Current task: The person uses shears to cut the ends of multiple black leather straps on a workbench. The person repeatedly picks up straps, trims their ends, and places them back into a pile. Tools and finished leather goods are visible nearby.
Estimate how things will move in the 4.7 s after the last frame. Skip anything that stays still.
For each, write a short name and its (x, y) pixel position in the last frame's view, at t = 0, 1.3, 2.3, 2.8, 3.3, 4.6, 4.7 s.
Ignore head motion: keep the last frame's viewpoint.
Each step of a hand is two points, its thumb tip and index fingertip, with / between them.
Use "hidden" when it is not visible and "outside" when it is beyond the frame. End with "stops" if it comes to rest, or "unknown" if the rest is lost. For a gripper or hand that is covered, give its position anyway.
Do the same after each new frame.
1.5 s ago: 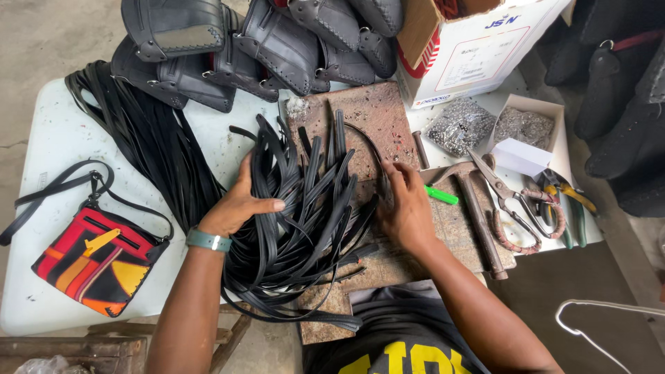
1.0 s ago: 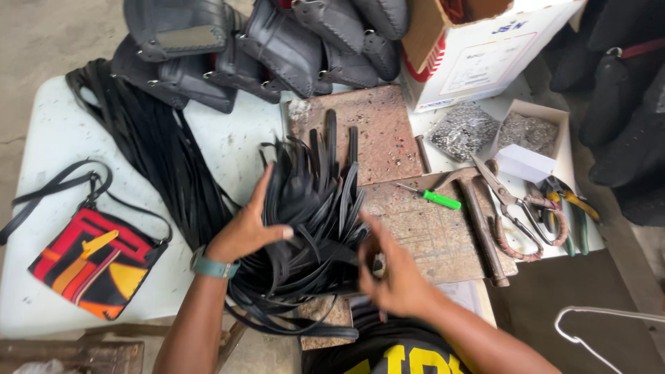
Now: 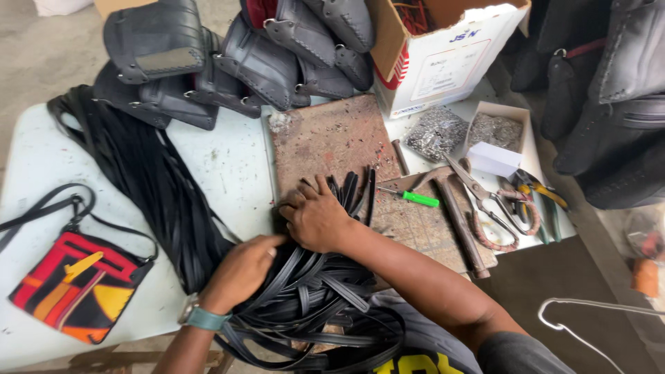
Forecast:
bundle of black leather straps: (223, 255) (201, 218) stops
left hand: (270, 252)/(276, 244) (321, 129)/(329, 126) (304, 143)/(310, 135) (307, 153)/(311, 154) (354, 129)/(356, 124) (347, 140)/(349, 135) (337, 150)/(338, 143)
right hand: (285, 228)/(279, 209) (399, 156)/(403, 155) (346, 138)/(334, 132) (352, 156)/(330, 148) (355, 118)/(352, 121) (365, 118)/(360, 122) (357, 131)/(355, 129)

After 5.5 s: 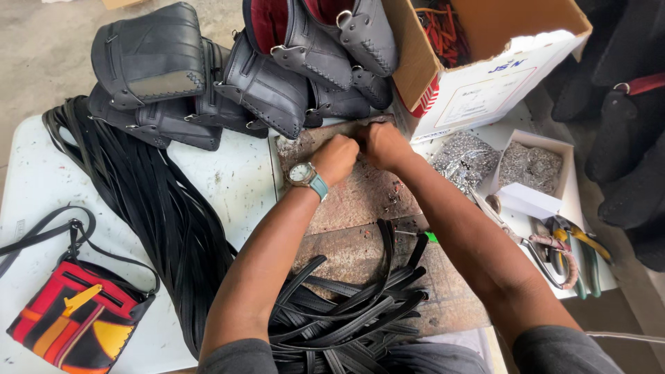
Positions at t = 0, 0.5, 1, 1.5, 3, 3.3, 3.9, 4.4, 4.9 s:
left hand: (352, 159)/(351, 157) (391, 169)/(391, 165) (490, 263)/(506, 261) (404, 173)/(404, 161) (484, 270)/(490, 252) outside outside outside outside
right hand: (360, 150)/(359, 140) (387, 153)/(383, 151) (499, 203)/(488, 215) (592, 238)/(571, 259) outside outside outside outside outside

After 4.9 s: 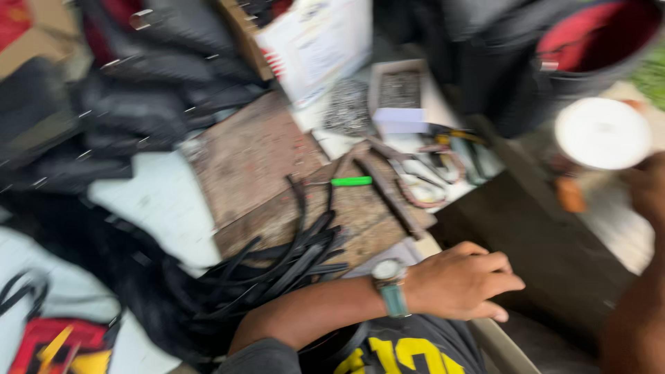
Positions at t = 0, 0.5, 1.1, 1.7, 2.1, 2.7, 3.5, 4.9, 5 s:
left hand: (501, 326)/(521, 288) (250, 163)/(247, 153) (253, 152)/(255, 150) (301, 153)/(308, 142) (305, 173)/(309, 163) (312, 141)/(312, 136) (299, 145)/(301, 146) (305, 132)/(302, 130) (303, 132)/(301, 131)
right hand: (611, 185)/(622, 185) (546, 194)/(549, 185) (319, 155)/(325, 150) (334, 118)/(326, 125) (343, 118)/(330, 123) (322, 116)/(313, 126) (328, 124)/(330, 127) (305, 115)/(303, 120) (306, 116)/(300, 123)

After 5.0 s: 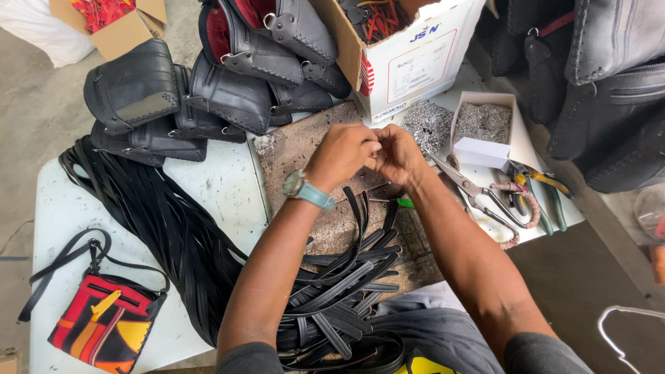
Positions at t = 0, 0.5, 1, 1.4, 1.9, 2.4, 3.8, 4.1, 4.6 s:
left hand: (374, 146)/(371, 145) (348, 167)/(350, 165) (394, 124)/(391, 125) (389, 109)/(385, 112) (362, 148)/(369, 137) (388, 141)/(402, 125) (246, 224)/(242, 212) (235, 234)/(229, 221) (191, 323)/(181, 314)
right hand: (375, 131)/(369, 137) (366, 170)/(367, 162) (403, 112)/(393, 113) (424, 109)/(421, 107) (498, 153)/(489, 155) (621, 186)/(602, 192) unknown

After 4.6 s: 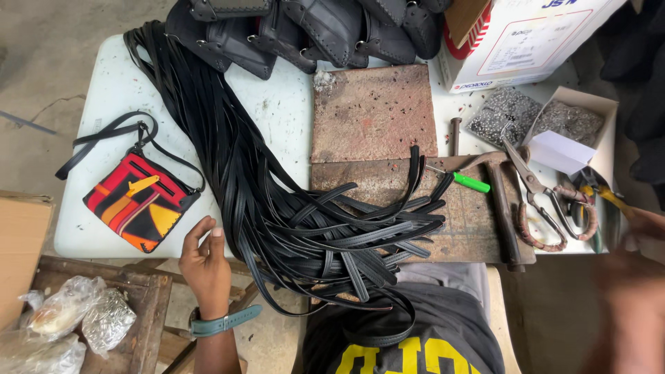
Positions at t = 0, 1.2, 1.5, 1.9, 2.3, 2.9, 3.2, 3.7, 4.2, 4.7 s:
bundle of black leather straps: (249, 187) (249, 187) (249, 187) (249, 187) (249, 187) (254, 199) (251, 190) (248, 189) (213, 201) (164, 217)
left hand: (218, 228)/(209, 217) (260, 177)/(249, 164) (450, 271)/(461, 239) (460, 295)/(468, 268) (203, 208)/(188, 202) (235, 191)/(242, 191) (248, 187)/(265, 186) (260, 196)/(276, 192) (229, 213)/(246, 163) (181, 228)/(184, 167)
right hand: (613, 228)/(612, 223) (527, 129)/(535, 129) outside outside (449, 248)/(444, 216) (259, 231)/(278, 176) (263, 237)/(273, 186) (271, 252)/(268, 200) (278, 278)/(251, 242) (249, 287)/(223, 225)

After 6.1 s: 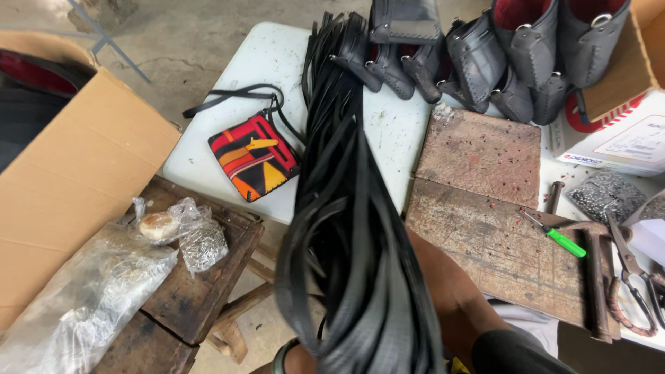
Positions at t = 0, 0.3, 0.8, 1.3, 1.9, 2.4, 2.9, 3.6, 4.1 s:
bundle of black leather straps: (353, 239) (391, 233) (372, 178) (294, 110) outside outside outside (443, 36) (464, 21)
left hand: outside/(376, 351) outside/(389, 366) outside/(345, 358) (229, 350)/(247, 308) (156, 50)/(95, 24) (307, 83)/(295, 35) (380, 155)/(357, 46) (469, 130)/(463, 111) (306, 36)/(299, 17)
right hand: (372, 157)/(333, 170) (413, 162)/(366, 171) outside outside outside unknown

